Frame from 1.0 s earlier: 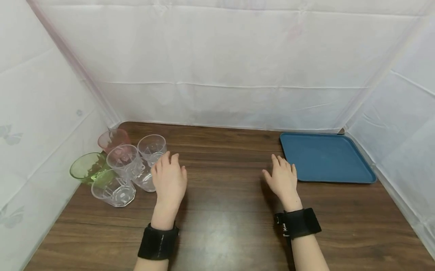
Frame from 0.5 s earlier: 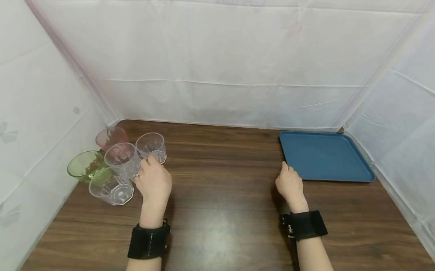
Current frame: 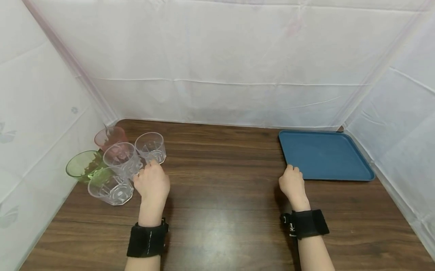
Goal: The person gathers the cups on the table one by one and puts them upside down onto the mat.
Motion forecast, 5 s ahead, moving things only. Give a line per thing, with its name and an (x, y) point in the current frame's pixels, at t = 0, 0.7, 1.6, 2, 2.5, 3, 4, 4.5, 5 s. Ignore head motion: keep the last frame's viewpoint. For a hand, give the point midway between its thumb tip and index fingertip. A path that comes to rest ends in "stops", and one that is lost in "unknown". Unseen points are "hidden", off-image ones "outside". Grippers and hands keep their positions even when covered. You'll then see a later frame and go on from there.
blue plastic tray: (325, 155) (318, 159) (310, 163) (305, 165) (299, 167) (293, 168) (276, 174) (269, 177) (259, 179)
small smooth clear cup: (144, 173) (145, 173) (155, 171) (157, 171) (159, 171) (160, 172) (163, 173) stops
right hand: (284, 171) (277, 177) (268, 177) (260, 179) (253, 183) (245, 186) (227, 192) (215, 197) (205, 202)

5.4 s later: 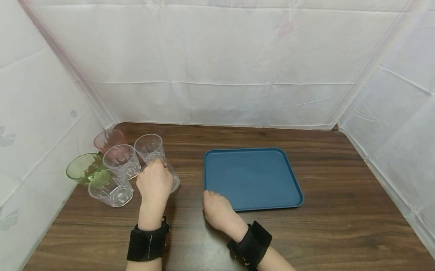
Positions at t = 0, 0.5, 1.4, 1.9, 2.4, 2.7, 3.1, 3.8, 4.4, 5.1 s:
small smooth clear cup: (166, 175) (168, 174) (172, 172) (184, 171) (192, 170) (198, 170) (203, 169) (207, 168) (211, 167) (214, 167)
left hand: (158, 170) (160, 170) (164, 168) (175, 167) (185, 167) (189, 167) (193, 168) stops
right hand: (199, 206) (191, 209) (191, 194) (192, 179) (193, 178) (195, 176) (198, 175) (202, 173) (208, 172) (213, 171)

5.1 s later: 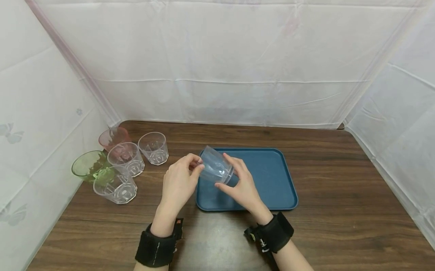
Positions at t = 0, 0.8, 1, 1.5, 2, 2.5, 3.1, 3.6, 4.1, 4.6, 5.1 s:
small smooth clear cup: (216, 166) (217, 165) (217, 164) (218, 163) (219, 164) (221, 163) (223, 163) (224, 163) (226, 165) (229, 164) (232, 165)
left hand: (196, 165) (195, 165) (195, 166) (195, 166) (196, 166) (196, 166) (197, 166) (197, 166) (191, 164) (181, 163) (161, 160)

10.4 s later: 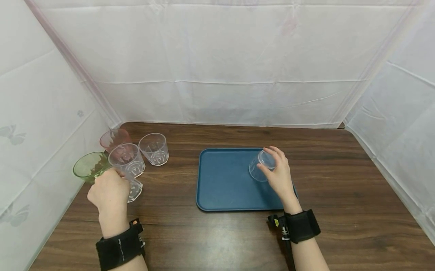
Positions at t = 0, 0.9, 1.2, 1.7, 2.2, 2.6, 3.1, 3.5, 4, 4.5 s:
small smooth clear cup: (262, 165) (263, 167) (263, 166) (266, 165) (267, 162) (268, 159) (268, 157) stops
large faceted clear cup: (122, 184) (125, 184) (126, 184) (128, 184) (129, 184) (130, 184) (132, 183) (141, 180) (148, 178) (150, 175)
left hand: (115, 181) (116, 178) (117, 177) (118, 177) (120, 177) (121, 177) (124, 176) (132, 172) (139, 170) (140, 169)
right hand: (256, 157) (256, 159) (256, 158) (259, 158) (264, 156) (265, 154) (266, 152) stops

